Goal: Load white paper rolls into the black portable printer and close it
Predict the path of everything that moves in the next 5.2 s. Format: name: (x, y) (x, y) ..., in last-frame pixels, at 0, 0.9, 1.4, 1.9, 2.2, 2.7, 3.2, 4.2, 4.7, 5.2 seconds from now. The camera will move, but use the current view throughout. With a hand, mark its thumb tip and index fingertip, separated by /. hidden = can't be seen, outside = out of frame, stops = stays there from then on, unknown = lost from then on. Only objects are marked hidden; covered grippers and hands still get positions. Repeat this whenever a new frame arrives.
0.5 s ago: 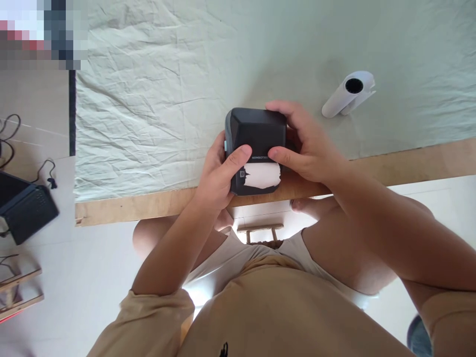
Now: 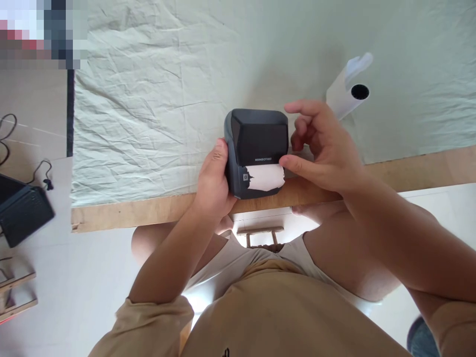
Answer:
white paper roll with narrow core: (265, 177) (263, 149) (366, 93) (307, 126) (309, 125) stops
white paper roll with wide black core: (347, 97) (347, 97) (347, 97) (347, 97) (347, 97) (344, 96) (349, 103) (387, 77) (267, 141) (261, 158)
left hand: (225, 128)/(239, 142) (228, 127)/(242, 146) (224, 118)/(245, 147) (224, 118)/(245, 149) (222, 119)/(248, 146) (249, 140)/(250, 140) (249, 142)/(247, 142) (252, 139)/(249, 141) (251, 141)/(249, 138) (258, 149)/(248, 143)
right hand: (274, 162)/(272, 116) (254, 150)/(259, 147) (330, 103)/(334, 100) (289, 141)/(300, 120) (291, 141)/(300, 117) (328, 115)/(341, 81) (341, 120)/(337, 89) (346, 99)/(381, 41) (276, 139)/(266, 147) (270, 180)/(267, 181)

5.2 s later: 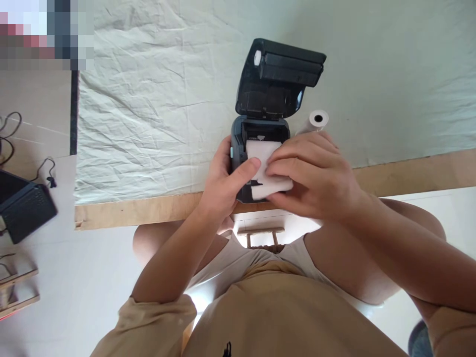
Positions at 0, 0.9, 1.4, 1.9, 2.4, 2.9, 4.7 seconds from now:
black portable printer: (260, 148) (264, 157) (262, 154) (265, 150) (267, 148) stops
white paper roll with narrow core: (314, 123) (314, 123) (314, 123) (314, 123) (314, 123) (314, 123) (334, 131)
white paper roll with wide black core: (265, 159) (268, 184) (267, 179) (267, 152) (268, 150) (453, 64) hidden
left hand: (263, 150)/(252, 144) (264, 147)/(256, 142) (234, 126)/(250, 140) (232, 130)/(245, 149) (230, 130)/(247, 150) (226, 124)/(252, 142) (251, 136)/(258, 142)
right hand: (274, 181)/(271, 182) (271, 164)/(306, 172) (272, 161)/(301, 169) (309, 129)/(356, 149) (280, 146)/(280, 153) outside/(372, 55) (314, 146)/(310, 105)

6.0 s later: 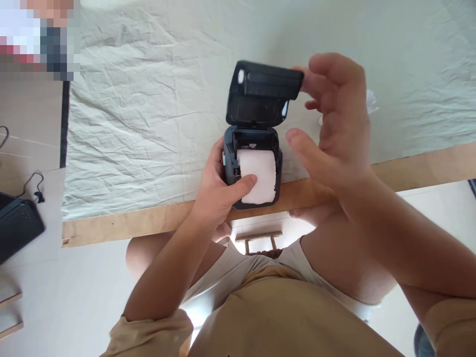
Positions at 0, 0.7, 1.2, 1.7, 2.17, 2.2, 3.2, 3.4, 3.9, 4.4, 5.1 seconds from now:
black portable printer: (254, 155) (253, 165) (253, 166) (254, 157) (252, 156) (252, 156) (256, 158) (257, 159) (255, 158) (252, 158) (255, 166)
white paper roll with narrow core: (257, 164) (261, 187) (257, 192) (259, 159) (320, 140) (341, 123) (298, 133) stops
white paper roll with wide black core: (370, 102) (370, 102) (370, 102) (370, 102) (353, 106) (352, 106) (337, 110) (348, 105) (268, 148) (252, 166) (259, 191)
left hand: (262, 180)/(239, 144) (248, 152)/(247, 147) (230, 144)/(231, 165) (223, 143)/(234, 156) (219, 138)/(243, 159) (218, 139)/(242, 159) (228, 142)/(241, 157) (234, 149)/(246, 155) (255, 158)/(245, 151) (252, 159)/(244, 154) (262, 173)/(243, 152)
right hand: (292, 138)/(301, 82) (266, 163)/(259, 129) (263, 182)/(267, 138) (266, 144)/(271, 157) (297, 143)/(301, 135) (313, 122)/(321, 117) (314, 127)/(323, 100) (331, 115)/(345, 79) (268, 151)/(269, 155) (263, 198)/(269, 191) (270, 163)/(301, 177)

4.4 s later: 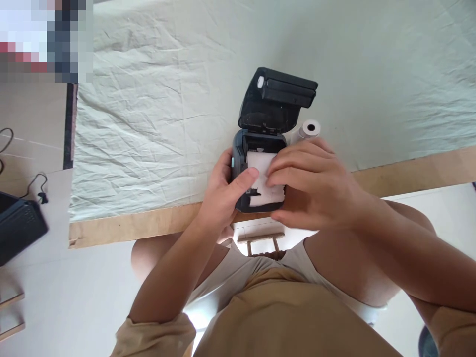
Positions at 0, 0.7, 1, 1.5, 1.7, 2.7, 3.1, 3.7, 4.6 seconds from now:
black portable printer: (260, 159) (262, 166) (261, 168) (258, 167) (263, 169) (262, 161) stops
white paper roll with wide black core: (263, 167) (267, 192) (264, 193) (263, 191) (265, 193) (270, 165) (394, 94) (367, 113) (342, 107)
left hand: (261, 160)/(250, 155) (271, 173)/(250, 152) (258, 159)/(253, 152) (230, 142)/(243, 160) (238, 145)/(243, 165) (239, 141)/(247, 158) (236, 142)/(247, 159) (229, 139)/(250, 149) (232, 137)/(248, 155)
right hand: (272, 199)/(276, 191) (277, 163)/(308, 178) (270, 170)/(303, 176) (276, 182)/(304, 167) (275, 181)/(310, 168) (273, 169)/(273, 166) (368, 95)/(370, 96) (330, 121)/(336, 117) (325, 121)/(333, 100)

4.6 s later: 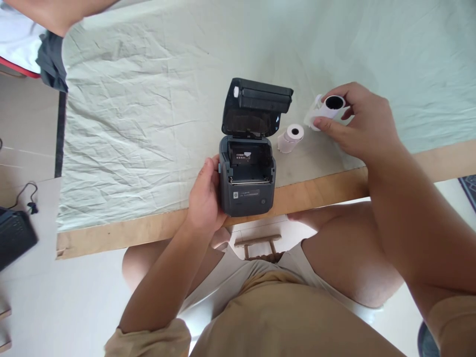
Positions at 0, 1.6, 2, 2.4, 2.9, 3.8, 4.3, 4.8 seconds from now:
white paper roll with narrow core: (290, 139) (334, 107) (253, 151) (249, 170) (249, 166) (254, 194) (254, 192) (253, 196)
left hand: (216, 143)/(235, 160) (226, 154)/(236, 159) (226, 155)/(235, 158) (225, 155)/(236, 159) (236, 170)/(229, 146) (254, 179)/(225, 145) (227, 150)/(237, 146) (218, 148)/(224, 170)
right hand: (311, 125)/(317, 105) (301, 135)/(310, 87) (254, 156)/(248, 155) (249, 188)/(253, 193) (261, 178)/(253, 187) (261, 170)/(251, 135) (258, 170)/(249, 135) (261, 180)/(254, 146)

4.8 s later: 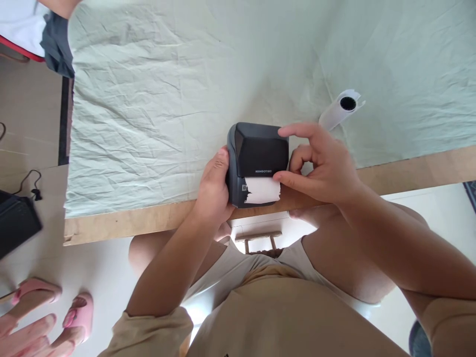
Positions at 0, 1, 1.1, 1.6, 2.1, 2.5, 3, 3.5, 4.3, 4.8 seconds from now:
white paper roll with narrow core: (262, 189) (357, 105) (348, 108) (309, 129) (301, 132) stops
left hand: (230, 139)/(235, 162) (225, 128)/(246, 154) (222, 129)/(247, 153) (230, 135)/(243, 156) (228, 143)/(241, 160) (228, 144)/(246, 154) (237, 142)/(246, 156) (228, 137)/(244, 159) (224, 132)/(248, 156) (253, 154)/(250, 151)
right hand: (271, 173)/(267, 139) (348, 99)/(326, 97) (319, 110)/(320, 112) (288, 138)/(298, 120) (338, 112)/(352, 93) (335, 126)/(333, 105) (327, 131)/(320, 115) (326, 133)/(330, 111) (326, 129)/(324, 105) (310, 145)/(318, 108)

